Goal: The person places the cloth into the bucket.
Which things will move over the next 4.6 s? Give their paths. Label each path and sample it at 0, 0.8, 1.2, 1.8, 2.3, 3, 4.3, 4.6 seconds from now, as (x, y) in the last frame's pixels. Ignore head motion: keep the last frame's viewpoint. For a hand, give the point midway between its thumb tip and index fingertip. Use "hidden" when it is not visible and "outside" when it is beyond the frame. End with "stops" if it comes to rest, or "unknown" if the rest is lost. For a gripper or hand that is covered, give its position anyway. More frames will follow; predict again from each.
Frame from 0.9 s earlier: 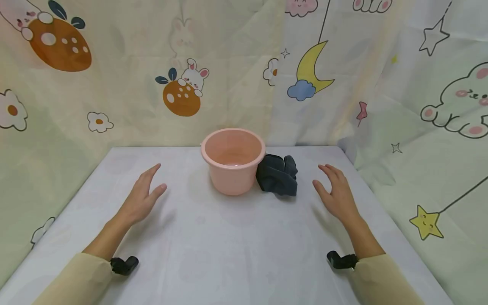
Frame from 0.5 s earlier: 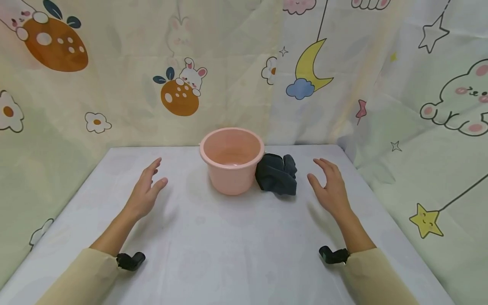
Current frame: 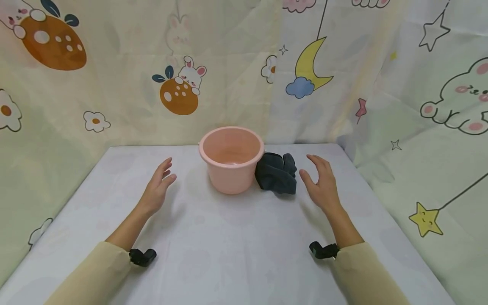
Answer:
dark gray cloth: (276, 173) (276, 173) (276, 173) (273, 172) (271, 173) (274, 171) (293, 151) (292, 144)
left hand: (173, 166) (189, 157) (195, 151) (201, 145) stops
right hand: (307, 164) (295, 161) (288, 160) (279, 166) (275, 171) (282, 170) (303, 152) (303, 145)

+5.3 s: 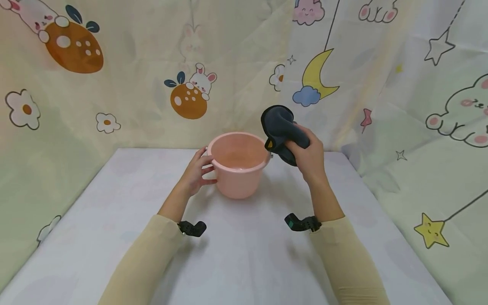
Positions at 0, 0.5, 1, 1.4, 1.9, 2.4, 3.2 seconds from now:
dark gray cloth: (282, 132) (258, 128) (236, 139) (231, 143) (229, 148) (227, 154) (231, 160)
right hand: (290, 132) (266, 128) (245, 136) (242, 141) (239, 146) (240, 145) (246, 141)

